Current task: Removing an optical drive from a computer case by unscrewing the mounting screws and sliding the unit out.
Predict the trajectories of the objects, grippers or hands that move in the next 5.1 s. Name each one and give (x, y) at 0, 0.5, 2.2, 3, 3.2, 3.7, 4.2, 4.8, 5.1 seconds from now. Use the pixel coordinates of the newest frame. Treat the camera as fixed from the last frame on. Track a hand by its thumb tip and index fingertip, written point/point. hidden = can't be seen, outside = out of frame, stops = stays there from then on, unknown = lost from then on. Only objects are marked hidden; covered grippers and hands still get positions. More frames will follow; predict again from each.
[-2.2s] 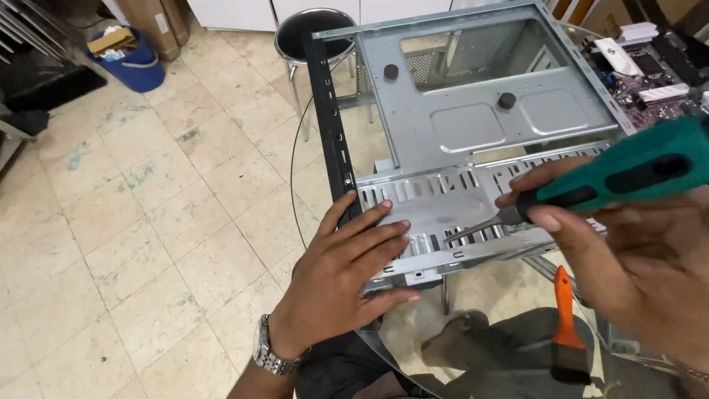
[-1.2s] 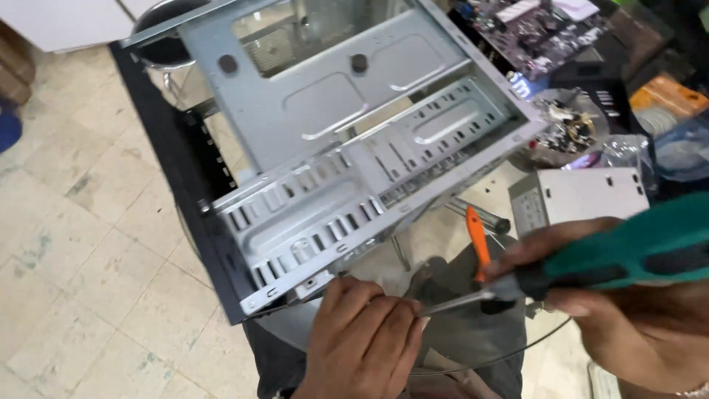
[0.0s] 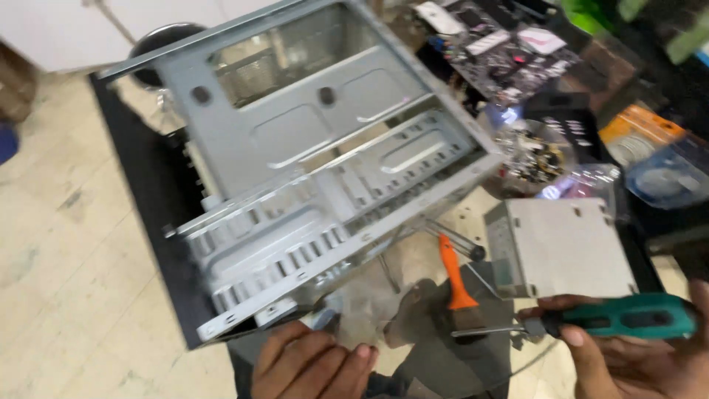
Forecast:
green-handled screwdriver: (593, 321) (353, 239) (263, 223) (174, 234) (152, 250) (186, 232) (178, 226) (176, 212) (176, 222)
left hand: (379, 347)/(368, 352) (255, 340)/(222, 303) (240, 343)/(225, 300) (229, 279)/(250, 270) (230, 277)/(240, 279) (224, 255)/(228, 220) (221, 259)/(212, 205) (221, 254)/(212, 193) (215, 271)/(212, 205)
right hand: (572, 307)/(678, 268) (326, 247)/(340, 226) (291, 270)/(226, 183) (162, 267)/(156, 188) (118, 281)/(103, 210) (152, 245)/(106, 194) (133, 265)/(108, 179) (159, 243)/(113, 164) (153, 255)/(127, 166)

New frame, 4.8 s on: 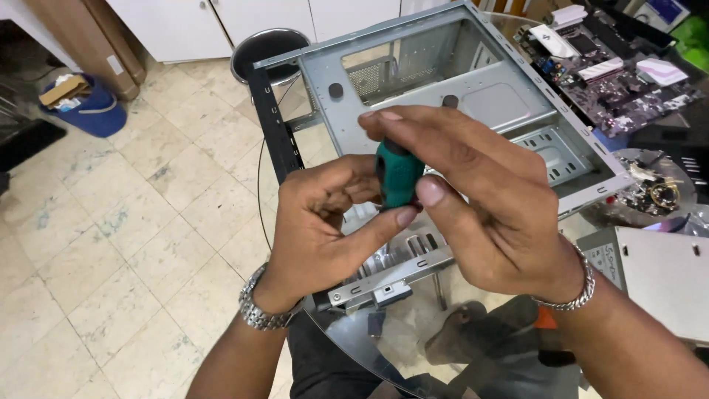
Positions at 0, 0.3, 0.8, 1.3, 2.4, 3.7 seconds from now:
green-handled screwdriver: (398, 177) (398, 185) (394, 193) (399, 188) (444, 188) (531, 290)
left hand: (413, 220)/(405, 168) (414, 233)/(406, 178) (420, 235)/(402, 196) (418, 232)/(386, 193) (393, 263)/(388, 258) (465, 314)/(463, 312)
right hand: (400, 198)/(392, 129) (391, 207)/(395, 132) (385, 215)/(399, 141) (388, 210)/(404, 133) (423, 210)/(483, 121) (523, 310)/(564, 305)

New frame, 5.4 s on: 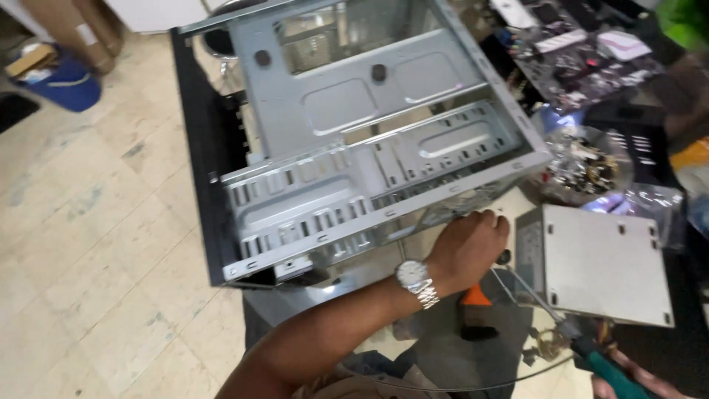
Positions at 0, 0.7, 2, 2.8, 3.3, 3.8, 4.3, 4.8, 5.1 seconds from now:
green-handled screwdriver: (582, 344) (552, 305) (303, 154) (178, 180) (199, 183) (208, 169) (215, 163) (219, 155) (206, 157)
left hand: (489, 241)/(491, 243) (285, 300)/(256, 279) (260, 288)/(241, 255) (210, 248)/(203, 174) (228, 222)/(239, 185) (227, 206)/(242, 149) (238, 209)/(256, 162) (256, 216)/(250, 164) (256, 201)/(248, 173)
right hand: (643, 368)/(606, 353) (669, 271)/(628, 238) (279, 159)/(326, 76) (160, 194)/(152, 128) (171, 202)/(125, 140) (180, 171)/(146, 114) (186, 157)/(162, 103) (182, 164)/(158, 85) (184, 162)/(157, 102)

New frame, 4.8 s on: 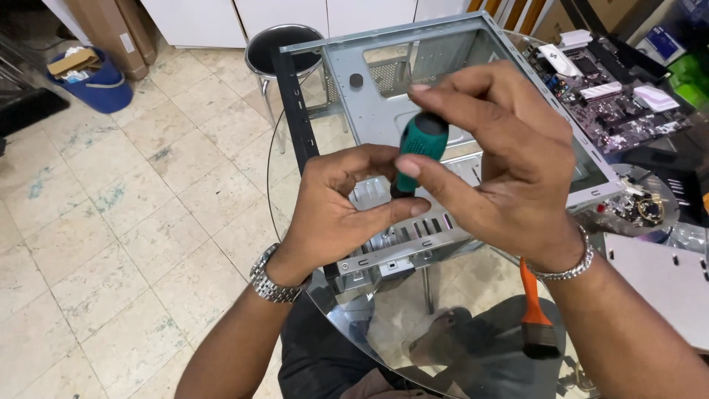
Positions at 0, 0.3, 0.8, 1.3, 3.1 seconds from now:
green-handled screwdriver: (420, 153) (407, 154) (410, 158) (426, 154) (580, 342)
left hand: (424, 209)/(421, 165) (421, 196)/(415, 173) (425, 194)/(406, 167) (427, 217)/(404, 176) (343, 235)/(336, 238)
right hand: (407, 156)/(416, 92) (420, 154)/(413, 104) (420, 162)/(412, 114) (402, 171)/(423, 100) (568, 345)/(597, 319)

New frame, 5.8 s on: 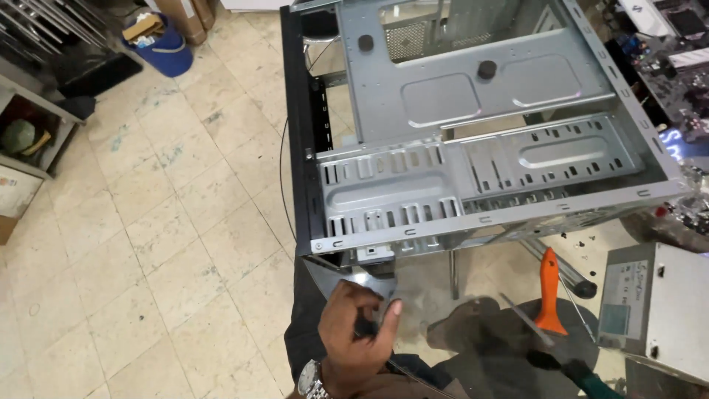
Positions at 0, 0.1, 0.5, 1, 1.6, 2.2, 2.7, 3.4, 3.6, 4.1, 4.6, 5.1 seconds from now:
green-handled screwdriver: (559, 360) (549, 354) (510, 333) (508, 319) (485, 321) stops
silver optical drive: (374, 250) (374, 250) (374, 250) (374, 250) (372, 255) (395, 269) (399, 289) (442, 311) (394, 322) (381, 312) (400, 303) (382, 284)
left hand: (401, 303)/(381, 312) (385, 297)/(354, 282) (374, 315)/(350, 296) (351, 259)/(340, 247) (362, 244)/(337, 240) (382, 241)/(356, 239) (377, 221)/(351, 218) (357, 147)/(341, 143) (332, 207)/(323, 158) (360, 324)/(360, 234) (380, 268)/(378, 238) (340, 273)/(346, 257)

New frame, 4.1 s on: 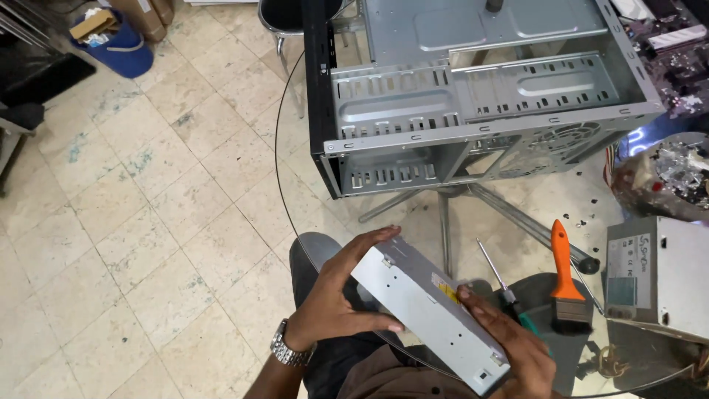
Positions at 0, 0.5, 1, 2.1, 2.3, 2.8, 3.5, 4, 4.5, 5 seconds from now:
silver optical drive: (432, 313) (435, 300) (419, 284) (416, 270) (418, 270) (418, 265) (433, 267) (430, 258) (443, 256) (462, 253)
grey power supply unit: (667, 277) (667, 277) (667, 277) (667, 277) (667, 277) (667, 277) (667, 277) (704, 291) outside outside
left hand: (400, 325)/(388, 233) (407, 265)/(399, 234) (361, 273)/(370, 257) (359, 271)/(363, 251) (360, 285)/(380, 257) (369, 306)/(387, 263) (452, 331)/(462, 257) (455, 325)/(456, 249) (480, 323)/(475, 258) (500, 315)/(501, 297)
right hand: (484, 342)/(474, 305) (474, 319)/(480, 280) (456, 334)/(453, 323) (416, 357)/(433, 297) (420, 344)/(434, 294) (440, 323)/(434, 278) (635, 327)/outside (673, 333)/outside outside (632, 345)/(634, 349)

